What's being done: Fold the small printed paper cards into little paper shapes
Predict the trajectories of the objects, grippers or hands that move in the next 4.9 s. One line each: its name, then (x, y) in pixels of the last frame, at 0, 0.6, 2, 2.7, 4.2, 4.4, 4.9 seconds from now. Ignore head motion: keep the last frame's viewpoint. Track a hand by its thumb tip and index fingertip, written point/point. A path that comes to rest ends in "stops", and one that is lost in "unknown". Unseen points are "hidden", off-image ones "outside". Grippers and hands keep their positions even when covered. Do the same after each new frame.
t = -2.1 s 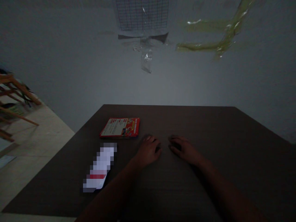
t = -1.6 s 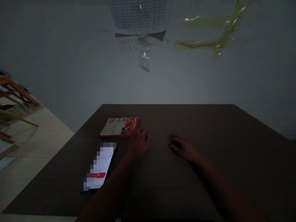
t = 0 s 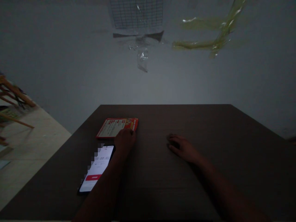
red and blue printed paper flyer: (118, 127) (125, 129) (148, 134) (165, 138) (166, 144) stops
left hand: (134, 132)/(133, 134) (140, 133)/(139, 135) (159, 140)/(159, 142) (162, 142)/(162, 143) (163, 141)/(160, 138) stops
right hand: (171, 146)/(167, 141) (170, 146)/(167, 141) (168, 142)/(165, 137) (173, 133)/(168, 135) (168, 141)/(170, 134) stops

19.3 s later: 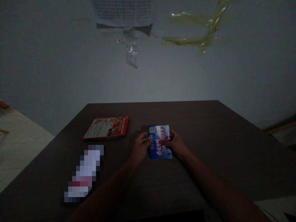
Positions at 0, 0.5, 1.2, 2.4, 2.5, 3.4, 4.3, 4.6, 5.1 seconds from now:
left hand: (154, 139)/(152, 133) (154, 139)/(151, 133) (154, 139)/(154, 142) (152, 137)/(151, 138) (152, 136)/(150, 138) (150, 136)/(149, 137) (151, 137)/(150, 139) stops
right hand: (160, 142)/(162, 133) (160, 142)/(162, 133) (161, 141)/(164, 133) (163, 139)/(164, 135) (164, 139)/(164, 136) (166, 135)/(164, 136) (167, 133)/(165, 135) (168, 132)/(166, 134) (170, 131)/(168, 132)

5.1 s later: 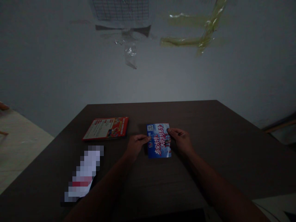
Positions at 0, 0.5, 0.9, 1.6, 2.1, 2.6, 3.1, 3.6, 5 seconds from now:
red and blue printed paper flyer: (159, 141) (159, 142) (160, 143) (156, 136) (154, 135) (154, 134) (153, 133) (152, 132) (150, 129)
left hand: (151, 138)/(150, 140) (152, 139)/(151, 141) (153, 140)/(152, 142) (148, 135)/(147, 136) (147, 134)/(147, 135) (146, 133)/(146, 135) (145, 133)/(145, 134) (144, 132)/(144, 133) (143, 131)/(142, 132)
right hand: (169, 131)/(167, 132) (170, 129)/(168, 130) (171, 128)/(169, 130) (164, 134)/(163, 137) (163, 135)/(164, 138) (163, 136)/(164, 140) (162, 136)/(164, 141) (162, 137)/(163, 140) (163, 136)/(162, 138)

